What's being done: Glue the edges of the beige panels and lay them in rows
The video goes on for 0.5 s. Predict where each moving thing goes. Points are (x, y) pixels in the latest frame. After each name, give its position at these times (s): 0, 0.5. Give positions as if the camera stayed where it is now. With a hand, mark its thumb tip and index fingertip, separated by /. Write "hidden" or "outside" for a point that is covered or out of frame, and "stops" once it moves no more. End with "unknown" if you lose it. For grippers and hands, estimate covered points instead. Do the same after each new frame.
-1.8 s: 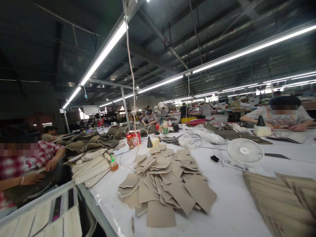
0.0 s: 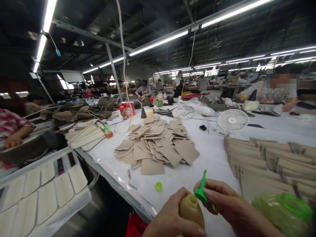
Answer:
small glue squeeze bottle: (191, 213) (184, 205)
green nozzle cap: (201, 192) (201, 178)
left hand: outside/(199, 205) (198, 215)/(185, 194)
right hand: (202, 189)/(196, 192) (201, 173)/(203, 184)

